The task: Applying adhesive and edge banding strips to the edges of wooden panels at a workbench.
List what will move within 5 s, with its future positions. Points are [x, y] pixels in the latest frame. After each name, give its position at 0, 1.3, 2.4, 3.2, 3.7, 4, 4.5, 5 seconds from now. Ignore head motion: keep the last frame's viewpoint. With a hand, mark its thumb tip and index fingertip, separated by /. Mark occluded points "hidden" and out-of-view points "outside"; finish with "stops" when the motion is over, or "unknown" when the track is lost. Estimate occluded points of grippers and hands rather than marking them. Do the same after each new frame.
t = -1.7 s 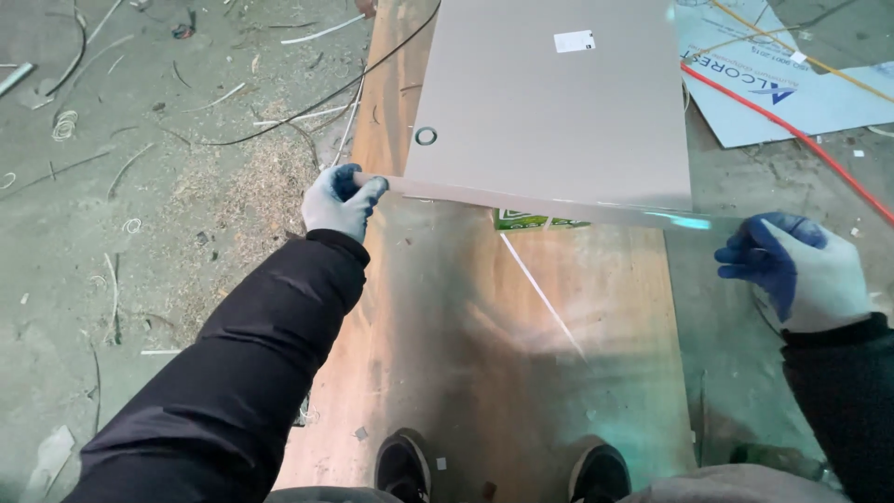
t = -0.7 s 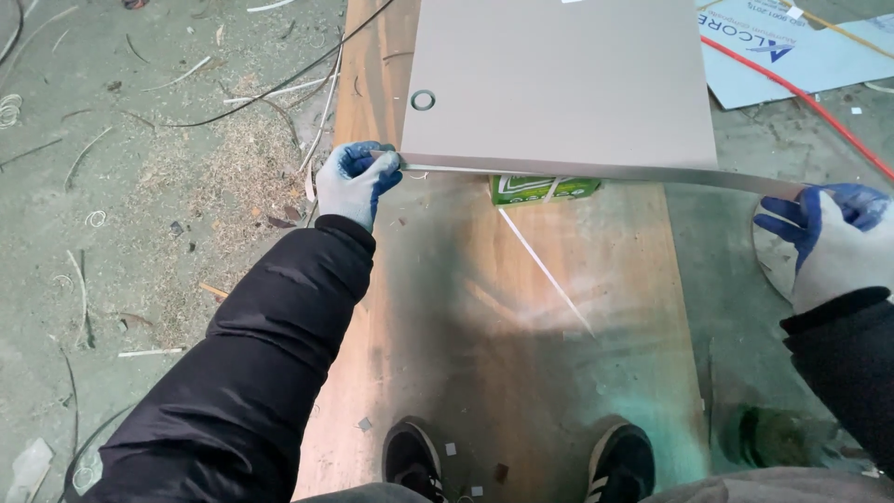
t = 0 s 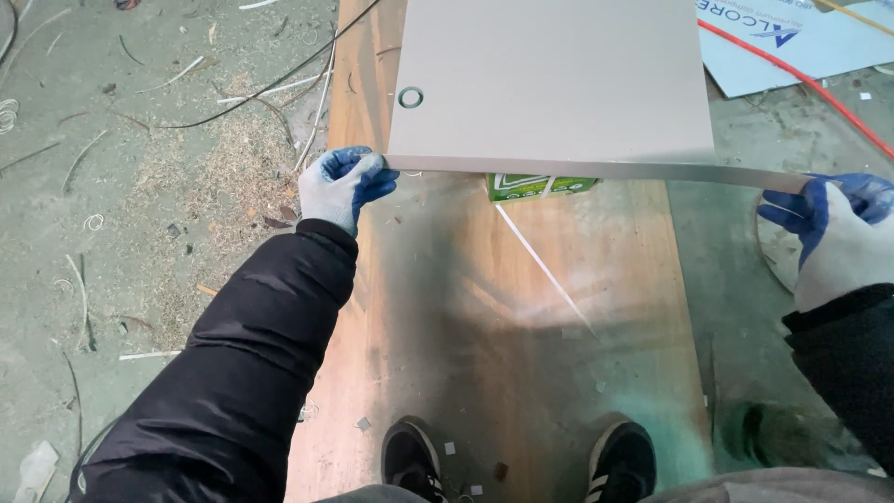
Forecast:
left hand: [378, 157]/[371, 156] [378, 156]/[371, 155] [381, 157]/[371, 156] [382, 156]/[372, 156] [384, 157]/[373, 153] [383, 158]/[368, 144] [380, 158]/[395, 149] [396, 158]/[398, 152]
right hand: [823, 178]/[816, 186] [819, 175]/[810, 186] [813, 178]/[806, 182] [810, 179]/[803, 182] [809, 178]/[800, 181] stops

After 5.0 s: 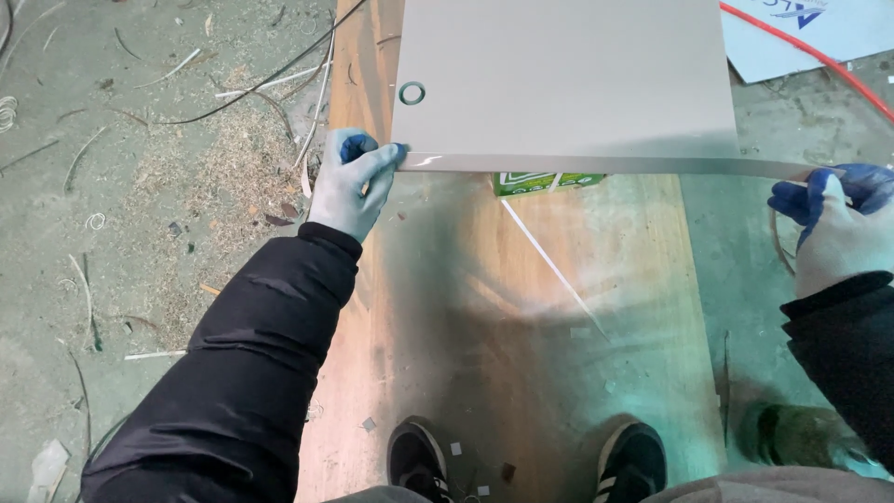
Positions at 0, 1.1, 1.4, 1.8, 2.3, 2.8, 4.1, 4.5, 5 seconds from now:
left hand: [395, 158]/[398, 152] [405, 168]/[401, 148] [404, 166]/[402, 147] [400, 166]/[399, 147] [406, 165]/[403, 147] [408, 165]/[403, 155] [403, 166]/[403, 145] [378, 162]/[357, 109] [445, 147]/[436, 99]
right hand: [835, 170]/[820, 174] [844, 161]/[815, 169] [858, 151]/[818, 160] [844, 163]/[827, 169] [839, 167]/[807, 180] [834, 168]/[804, 175] [838, 157]/[803, 167] [835, 155]/[807, 171] [843, 153]/[832, 159]

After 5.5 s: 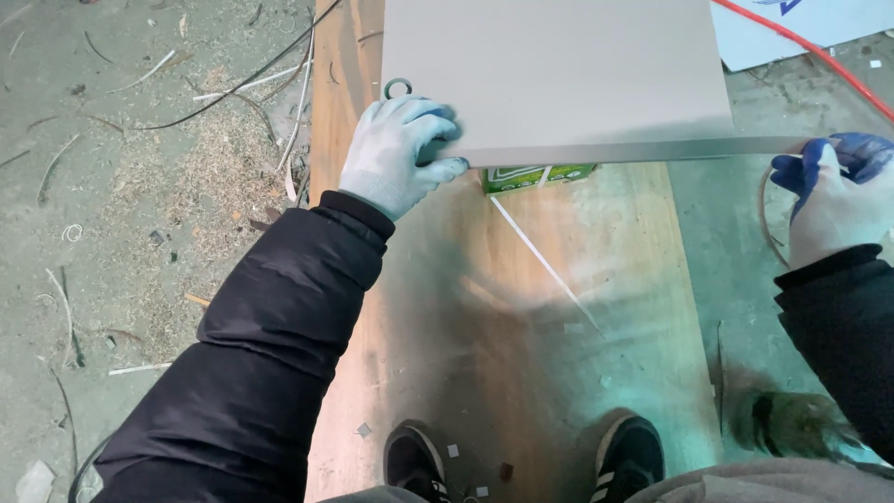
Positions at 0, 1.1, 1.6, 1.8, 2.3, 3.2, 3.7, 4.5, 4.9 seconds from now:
beige edge banding strip: [581, 152] [573, 151] [572, 152] stops
left hand: [461, 164]/[451, 138] [491, 153]/[481, 131] [512, 158]/[486, 128] [508, 160]/[484, 129] [549, 172]/[541, 124] [587, 167]/[579, 129] [586, 176]/[576, 118] [626, 164]/[646, 108] [621, 163]/[646, 103]
right hand: [825, 139]/[826, 143] [812, 144]/[818, 148] [812, 148]/[818, 149] [816, 143]/[818, 142] [816, 142]/[818, 143] [812, 145]/[818, 142] [828, 150]/[824, 148] [834, 176]/[840, 186] [831, 155]/[837, 161]

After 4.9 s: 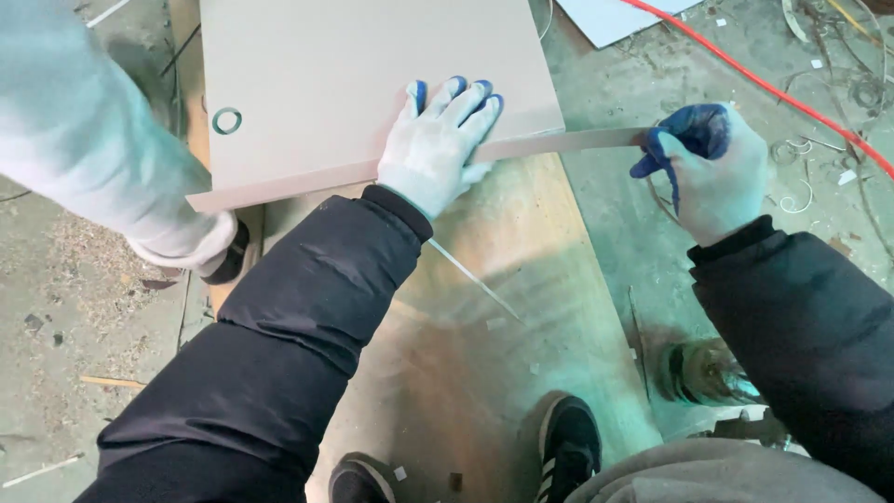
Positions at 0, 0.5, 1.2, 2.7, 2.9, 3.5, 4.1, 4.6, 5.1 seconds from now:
left hand: [487, 161]/[493, 101] [475, 165]/[476, 100] [474, 163]/[477, 101] [469, 167]/[475, 106] [483, 161]/[477, 99] [490, 147]/[486, 102] [488, 146]/[486, 103] [531, 181]/[534, 109] [512, 139]/[525, 40]
right hand: [655, 129]/[661, 134] [646, 113]/[646, 120] [646, 104]/[645, 109] [642, 101]/[644, 104] [639, 105]/[647, 106] [636, 98]/[635, 97] [632, 101]/[642, 99] stops

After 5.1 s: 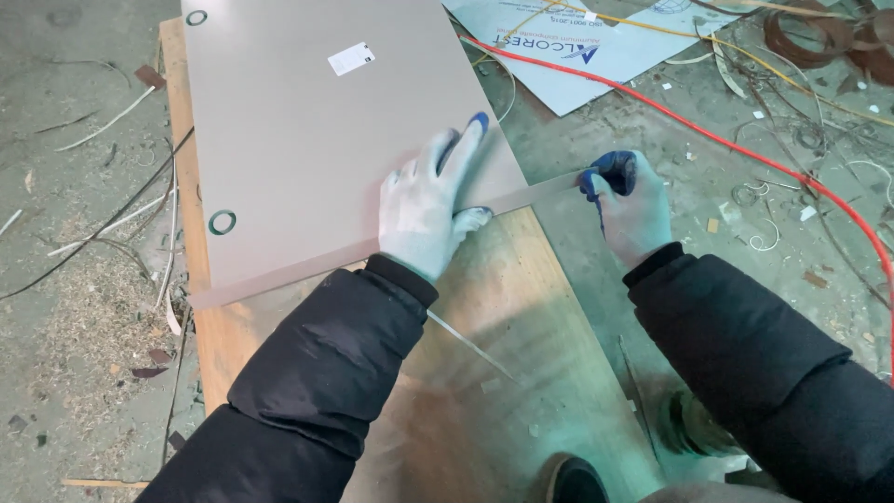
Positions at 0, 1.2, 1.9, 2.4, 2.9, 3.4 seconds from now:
left hand: [480, 214]/[480, 133] [511, 200]/[515, 203] [534, 208]/[541, 173] [519, 156]/[518, 97] [143, 243]/[129, 234] [235, 278]/[249, 281]
right hand: [586, 172]/[592, 169] [579, 166]/[592, 161] [610, 122]/[559, 159] [550, 241]/[543, 240] [525, 186]/[499, 203] [524, 187]/[496, 195]

